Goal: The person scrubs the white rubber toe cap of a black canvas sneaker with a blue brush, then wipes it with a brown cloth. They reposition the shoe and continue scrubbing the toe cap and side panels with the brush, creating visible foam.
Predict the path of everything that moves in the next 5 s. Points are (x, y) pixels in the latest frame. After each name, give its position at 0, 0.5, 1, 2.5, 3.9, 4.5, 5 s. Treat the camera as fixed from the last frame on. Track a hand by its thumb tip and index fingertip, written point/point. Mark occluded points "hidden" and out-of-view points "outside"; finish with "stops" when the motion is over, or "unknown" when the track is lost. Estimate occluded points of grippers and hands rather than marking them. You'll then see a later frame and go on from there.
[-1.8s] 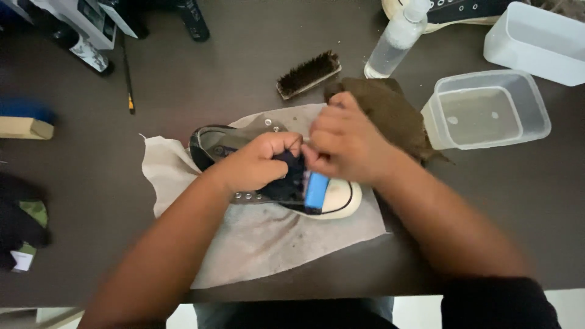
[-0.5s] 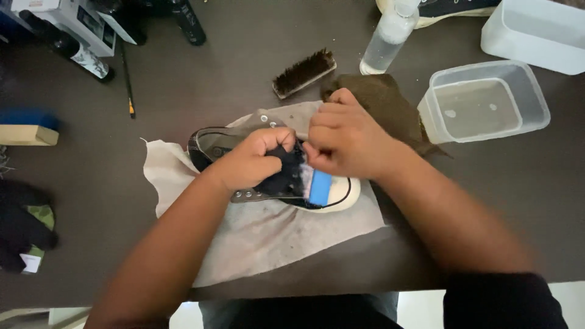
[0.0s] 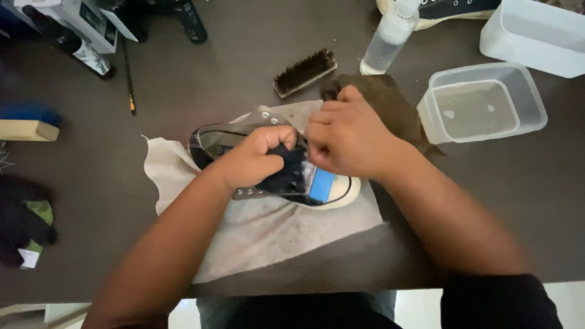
blue scrubbing brush: (322, 181) (324, 176) (327, 174) (328, 163) (327, 169) (321, 179) (320, 183)
left hand: (278, 160)/(281, 157) (279, 162)/(281, 158) (275, 161)/(275, 156) (280, 162)/(281, 159) (301, 157)/(312, 159) stops
right hand: (311, 142)/(327, 146) (312, 138)/(331, 142) (332, 131)/(339, 141) (322, 117)/(340, 130) (326, 118)/(347, 130) (307, 138)/(328, 143) (310, 144)/(325, 145)

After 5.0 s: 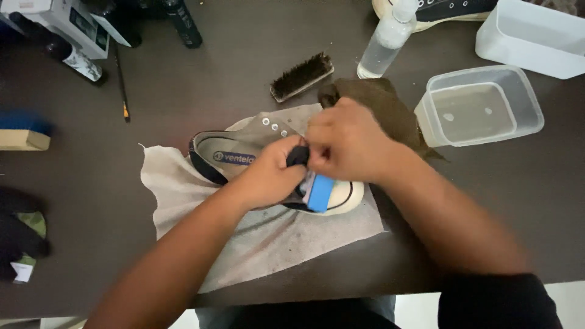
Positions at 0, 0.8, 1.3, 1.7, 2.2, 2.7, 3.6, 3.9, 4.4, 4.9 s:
blue scrubbing brush: (320, 190) (324, 186) (323, 189) (331, 166) (330, 162) (334, 160) (324, 175) (322, 168) (343, 156) (347, 153)
left hand: (302, 163)/(309, 164) (305, 164)/(308, 164) (299, 164)/(306, 165) (301, 163)/(303, 166) (302, 163)/(305, 163) (302, 163)/(306, 163) (302, 164)/(304, 165) (303, 163)/(307, 163) (282, 173)/(290, 159) (318, 191)/(298, 212)
right hand: (310, 150)/(325, 152) (314, 147)/(330, 150) (309, 152)/(327, 152) (328, 123)/(347, 132) (333, 119)/(351, 126) (334, 115)/(350, 123) (320, 134)/(334, 140) (328, 122)/(344, 132) (354, 104)/(377, 123) (361, 96)/(383, 119)

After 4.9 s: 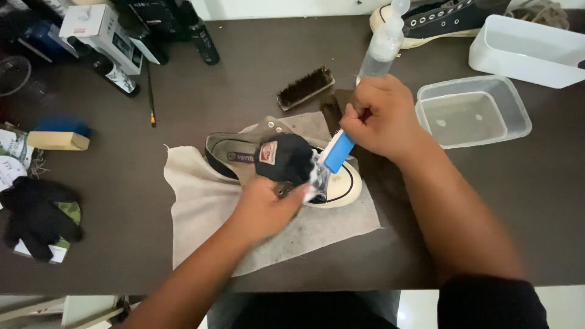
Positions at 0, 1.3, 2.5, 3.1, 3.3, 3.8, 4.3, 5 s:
blue scrubbing brush: (338, 151) (312, 197) (320, 160) (310, 187) (321, 161) (325, 164) (326, 168) (305, 195)
left hand: (314, 185)/(296, 205) (274, 174)/(297, 169) (278, 175)/(298, 166) (281, 173)/(303, 162) (278, 172)/(299, 159) (279, 172)/(300, 159) (275, 171)/(299, 160) (278, 180)/(302, 165)
right hand: (350, 101)/(369, 120) (300, 156)/(320, 165) (327, 114)/(345, 127) (317, 128)/(336, 138) (328, 117)/(346, 130) (330, 114)/(348, 132) (327, 121)/(346, 133) (302, 156)/(313, 165)

